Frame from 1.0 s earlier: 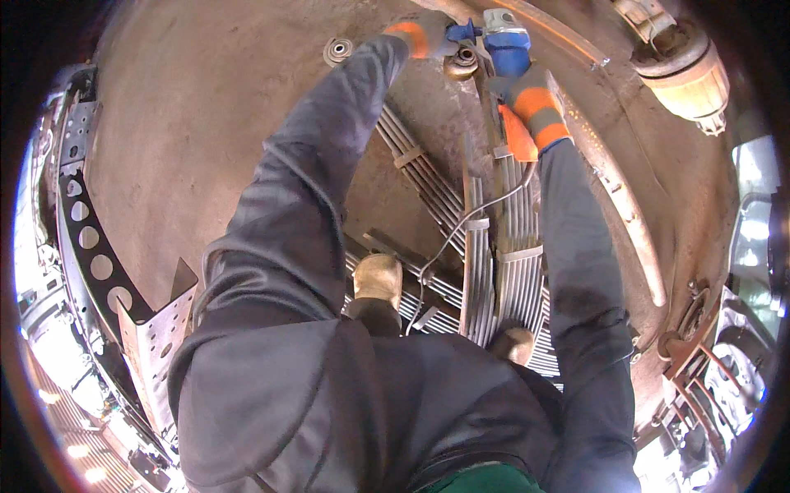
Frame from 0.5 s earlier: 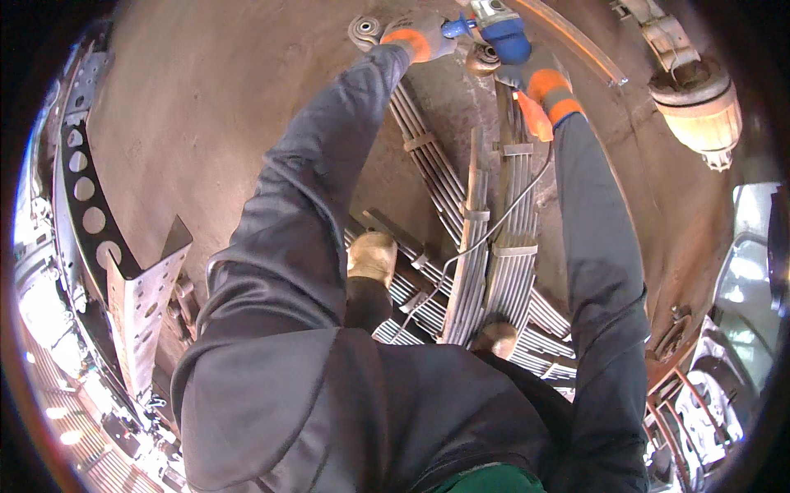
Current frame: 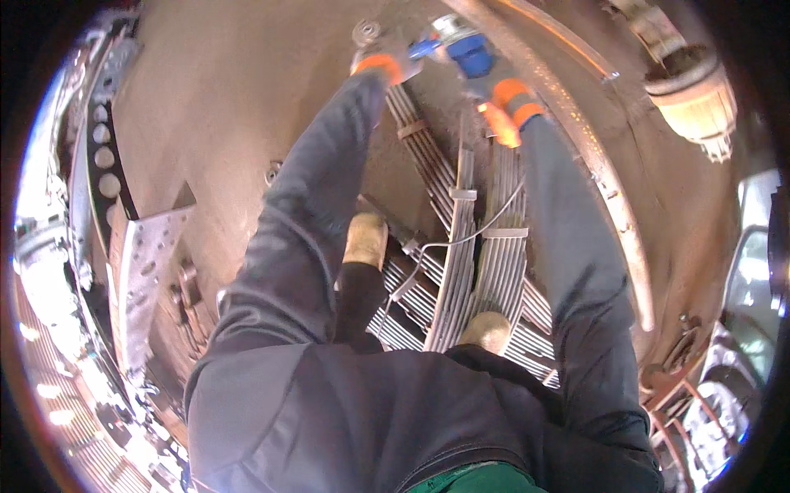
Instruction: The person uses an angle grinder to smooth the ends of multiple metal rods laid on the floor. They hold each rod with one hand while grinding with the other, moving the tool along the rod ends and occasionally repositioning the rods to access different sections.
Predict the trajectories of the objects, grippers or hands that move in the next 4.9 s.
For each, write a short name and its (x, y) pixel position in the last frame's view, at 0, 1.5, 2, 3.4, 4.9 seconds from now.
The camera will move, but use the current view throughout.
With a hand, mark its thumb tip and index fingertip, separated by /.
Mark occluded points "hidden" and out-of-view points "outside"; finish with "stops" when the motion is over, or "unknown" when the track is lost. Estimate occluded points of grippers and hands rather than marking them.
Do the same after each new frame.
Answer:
blue and orange angle grinder: (475, 68) (457, 79) (460, 80) (564, 68) (358, 270)
left hand: (408, 63)/(400, 52) (397, 62)/(390, 55) (399, 68)/(394, 55) (485, 208)/(495, 107) (395, 356)/(378, 339)
right hand: (467, 104)/(480, 93) (448, 107)/(464, 97) (459, 107)/(467, 101) (521, 74)/(529, 67) (357, 302)/(336, 296)

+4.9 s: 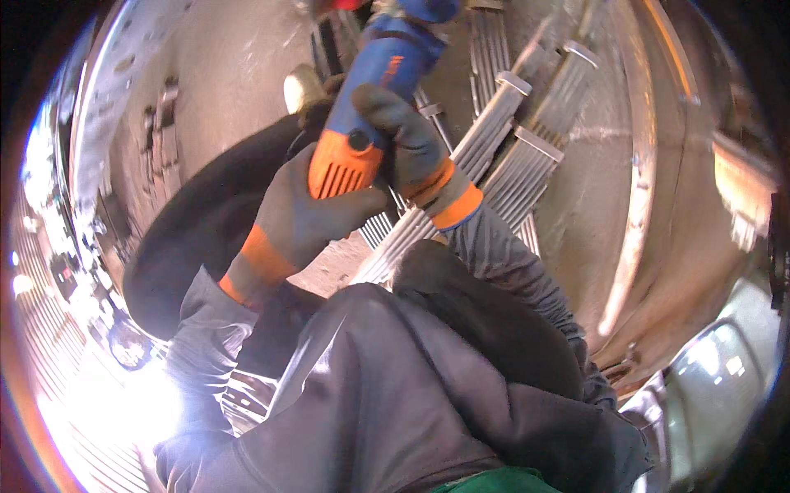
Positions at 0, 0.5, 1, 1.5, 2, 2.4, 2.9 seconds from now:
blue and orange angle grinder: (385, 76) (341, 96) (314, 137) (309, 237) (243, 144) (220, 172) (222, 221)
left hand: (378, 202)/(362, 177) (346, 191)/(324, 164) (307, 217)/(293, 192) (298, 300)/(298, 285) (246, 200)/(245, 196) (226, 218)/(223, 223) (236, 255)/(237, 261)
right hand: (364, 114)/(339, 99) (546, 132)/(530, 118) (505, 343)/(505, 339) (405, 292)/(411, 288) (395, 248)/(401, 242) (374, 461)/(379, 451) (389, 474)/(433, 463)

